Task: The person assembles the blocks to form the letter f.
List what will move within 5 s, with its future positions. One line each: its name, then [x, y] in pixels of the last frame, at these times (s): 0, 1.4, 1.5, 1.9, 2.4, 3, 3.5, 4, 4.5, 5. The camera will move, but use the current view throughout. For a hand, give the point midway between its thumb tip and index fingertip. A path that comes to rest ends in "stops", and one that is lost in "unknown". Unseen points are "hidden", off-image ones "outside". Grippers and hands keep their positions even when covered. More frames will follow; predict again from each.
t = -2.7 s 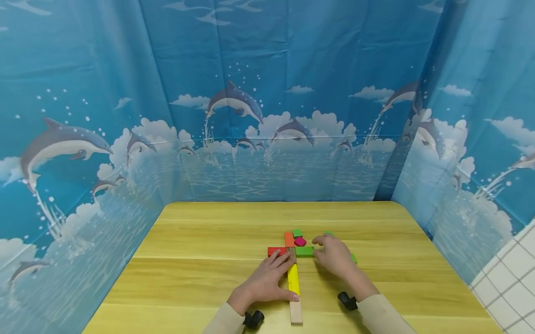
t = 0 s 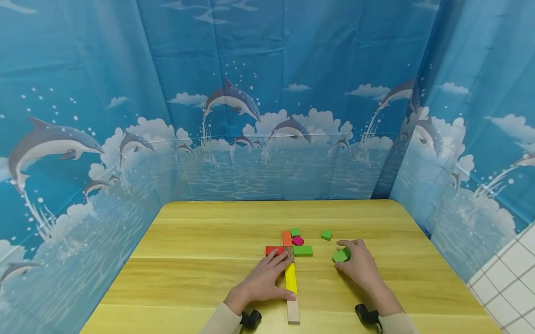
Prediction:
green rectangular block: [341, 255] [330, 249] [328, 248] [320, 241] [310, 233] [299, 227] [294, 230] [289, 224] stops
right hand: [344, 253] [333, 248] [331, 247] [324, 241] [313, 232] [302, 225] [300, 220] stops

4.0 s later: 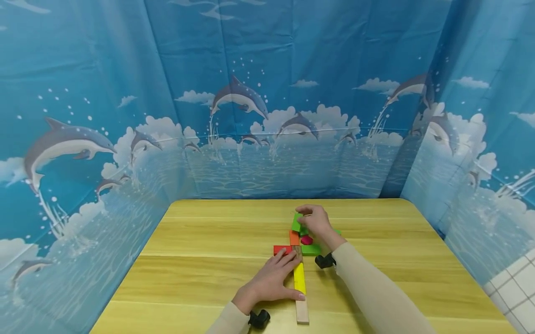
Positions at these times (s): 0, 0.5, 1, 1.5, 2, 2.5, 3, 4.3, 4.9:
right hand: [305, 215] [304, 213] [305, 217] [307, 217] [299, 224] [301, 226] [303, 226] [307, 223] [311, 233]

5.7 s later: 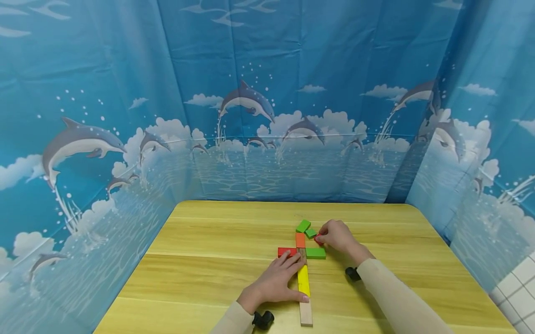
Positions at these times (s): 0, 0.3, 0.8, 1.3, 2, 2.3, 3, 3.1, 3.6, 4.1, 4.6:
magenta square block: [318, 239] [319, 239] [319, 239] [320, 233] [321, 226] [320, 224] [315, 221] stops
right hand: [325, 238] [324, 238] [325, 237] [327, 231] [327, 225] [325, 223] [321, 219] stops

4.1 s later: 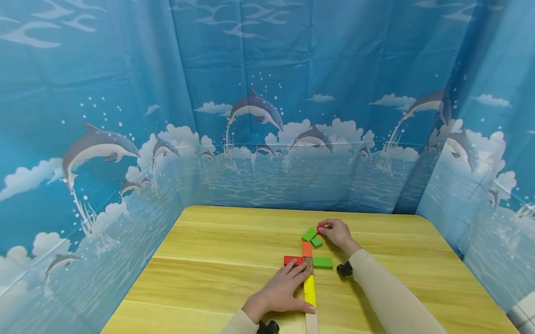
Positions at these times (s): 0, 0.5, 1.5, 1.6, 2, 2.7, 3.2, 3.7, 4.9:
green square block: [317, 242] [317, 242] [317, 242] [317, 242] [316, 239] [319, 238] [322, 237] [323, 236] [330, 228]

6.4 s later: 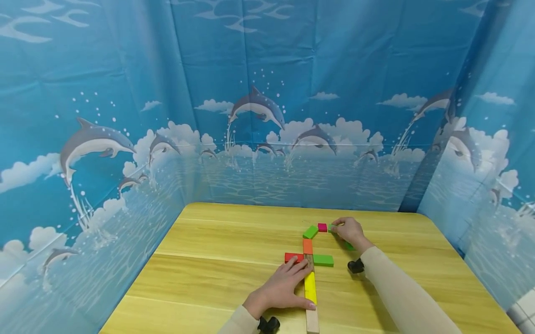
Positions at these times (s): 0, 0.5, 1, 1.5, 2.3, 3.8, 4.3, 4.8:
right hand: [340, 227] [340, 228] [339, 228] [347, 225] [359, 239] [359, 242] [357, 241] [355, 238]

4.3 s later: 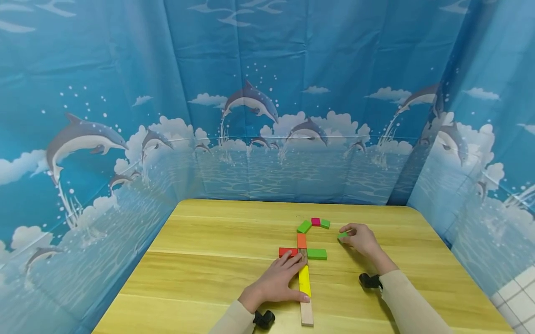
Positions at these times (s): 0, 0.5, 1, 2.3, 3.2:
green square block: [343, 237] [340, 234] [338, 232] [333, 229] [334, 229]

